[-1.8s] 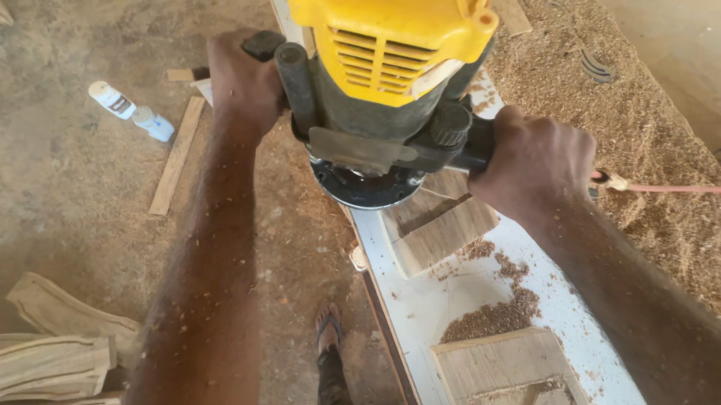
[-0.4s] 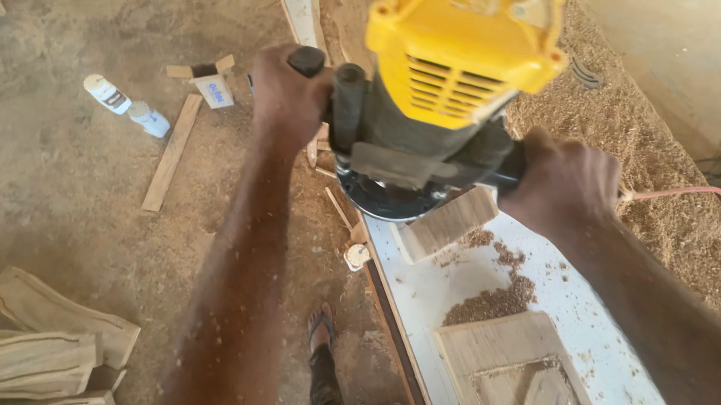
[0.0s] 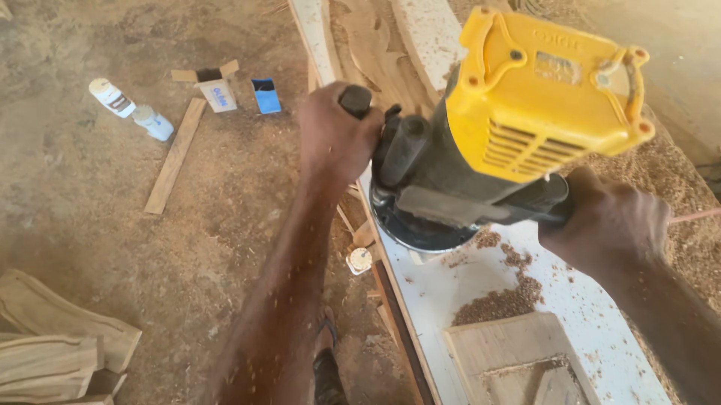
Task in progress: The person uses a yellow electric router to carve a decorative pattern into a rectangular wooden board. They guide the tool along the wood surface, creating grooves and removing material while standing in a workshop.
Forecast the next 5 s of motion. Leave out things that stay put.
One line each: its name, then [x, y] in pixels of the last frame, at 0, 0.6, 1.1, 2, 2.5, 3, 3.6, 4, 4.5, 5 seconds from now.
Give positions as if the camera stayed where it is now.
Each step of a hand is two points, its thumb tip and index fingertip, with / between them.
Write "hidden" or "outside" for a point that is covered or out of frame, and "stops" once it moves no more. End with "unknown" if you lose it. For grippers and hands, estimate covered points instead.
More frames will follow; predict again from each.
yellow and black electric router: [487, 144] [421, 89] [412, 81] [416, 106] [406, 88] [386, 67] [407, 63] [397, 67] [393, 69] [398, 96]
left hand: [369, 112]/[360, 112] [319, 71]/[311, 64] [313, 58]/[301, 44] [311, 86]/[306, 92] [306, 65]/[301, 71] [297, 41]/[288, 45] [308, 41]/[302, 35] [301, 46]/[294, 41] [299, 49]/[298, 51] [329, 41]/[313, 41]
right hand: [551, 197]/[567, 201] [503, 151]/[515, 140] [504, 143]/[510, 128] [500, 164]/[514, 155] [496, 154]/[508, 138] [482, 133]/[491, 114] [497, 126]/[506, 111] [485, 136]/[496, 116] [476, 136]/[490, 122] [372, 122]/[382, 111]

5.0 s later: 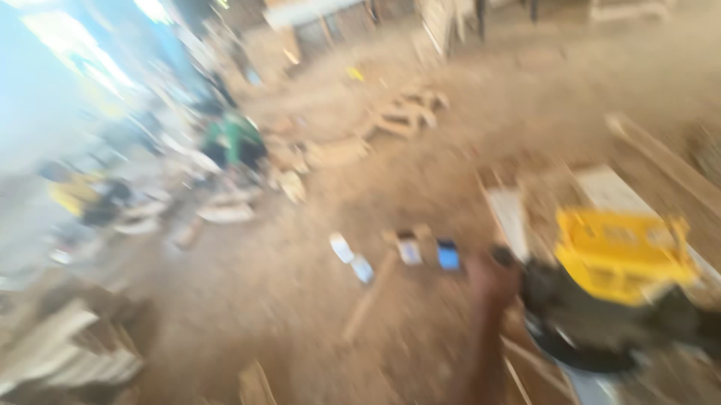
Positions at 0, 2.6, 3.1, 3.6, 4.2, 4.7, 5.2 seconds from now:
yellow and black electric router: [606, 287] hidden hidden [582, 222] [578, 239] [576, 231] [592, 256]

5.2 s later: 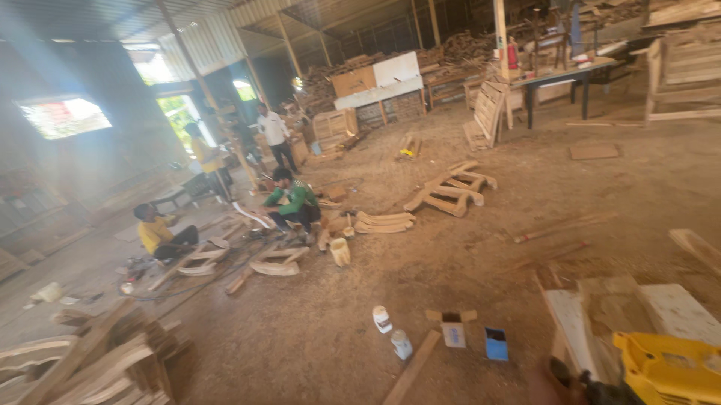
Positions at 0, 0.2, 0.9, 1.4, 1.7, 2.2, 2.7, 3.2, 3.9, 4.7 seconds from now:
yellow and black electric router: [665, 373] outside [666, 387] [646, 358] [647, 351] [636, 353] [633, 367] [647, 386] [652, 404] outside
left hand: [524, 335]/[517, 331] [539, 339]/[531, 334] [544, 361]/[539, 360] [532, 338]/[520, 335] [537, 334]/[531, 335] [531, 341]/[526, 342] [528, 352]/[525, 356] [535, 368]/[528, 376] [535, 385]/[531, 391] [536, 391]/[532, 398]
right hand: [554, 396]/[561, 376] outside/[655, 404] outside outside outside outside outside outside outside outside

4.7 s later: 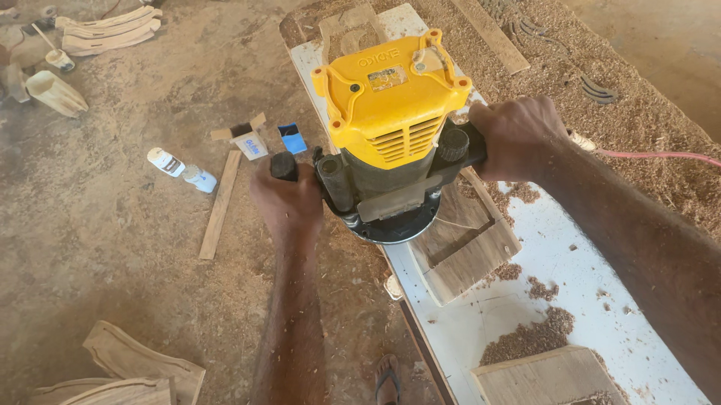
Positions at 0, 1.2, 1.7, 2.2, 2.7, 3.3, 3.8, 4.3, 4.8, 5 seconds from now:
yellow and black electric router: [391, 139] [403, 153] [412, 160] [416, 163] [413, 177] [420, 167] [429, 168] [436, 174] [441, 185] [445, 190]
left hand: [301, 168]/[298, 177] [306, 180]/[304, 194] [314, 191]/[313, 201] [316, 193]/[314, 206] [314, 208]/[313, 220] [318, 194]/[317, 206] [321, 192]/[320, 204] [324, 201]/[322, 211] [329, 213]/[326, 223] [329, 217]/[326, 225]
right hand: [482, 156]/[487, 137] [487, 158]/[487, 140] [492, 168]/[498, 154] [494, 171]/[503, 156] [497, 186]/[500, 167] [509, 172]/[513, 158] [511, 169]/[523, 148] [519, 177]/[526, 160] [524, 177]/[534, 173] [533, 182]/[541, 174]

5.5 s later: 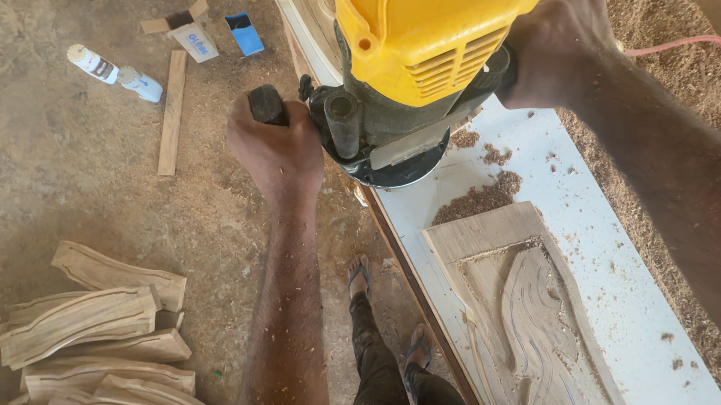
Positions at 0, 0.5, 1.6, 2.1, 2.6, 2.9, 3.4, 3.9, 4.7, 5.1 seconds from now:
yellow and black electric router: [411, 81] [412, 82] [431, 71] [463, 54] [495, 42] [513, 29] [539, 14] [557, 0] [497, 28] [510, 16]
left hand: [285, 106]/[282, 118] [284, 111]/[282, 121] [306, 94]/[302, 103] [338, 68]/[327, 66] [359, 47]/[349, 45] [375, 45]/[362, 43] [401, 37]/[385, 34] [420, 28]/[397, 29] [348, 53]/[335, 49] [358, 37]/[341, 38]
right hand: [505, 72]/[508, 56] [501, 61]/[508, 52] [518, 42]/[518, 28] [559, 50]/[557, 3] [572, 42]/outside [580, 40]/outside [593, 19]/outside [598, 19]/[602, 8] [581, 58]/[604, 10] [584, 33]/outside

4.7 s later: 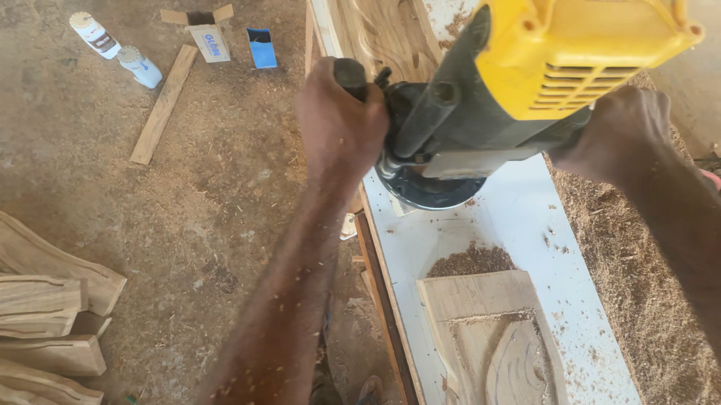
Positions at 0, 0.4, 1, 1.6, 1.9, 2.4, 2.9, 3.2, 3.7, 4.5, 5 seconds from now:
yellow and black electric router: [507, 101] [521, 94] [512, 105] [556, 100] [529, 106] [555, 96] [496, 66] [489, 90] [491, 112] [481, 124] [515, 110]
left hand: [368, 88]/[356, 81] [381, 76]/[366, 73] [376, 79]/[368, 75] [422, 72]/[411, 67] [391, 75]/[382, 70] [414, 65]/[399, 62] [366, 33]/[355, 36] [353, 57]/[345, 50] [348, 77]/[339, 82] [342, 84]/[332, 95] [381, 73]/[375, 71]
right hand: [572, 146]/[595, 110] [578, 125]/[587, 84] [568, 157]/[592, 158] [604, 155]/[629, 146] [572, 157]/[602, 162] [594, 162]/[611, 138] [553, 127]/[567, 111] [546, 151]/[564, 137] [553, 168]/[563, 158] [569, 184]/[589, 200] [566, 152]/[578, 139]

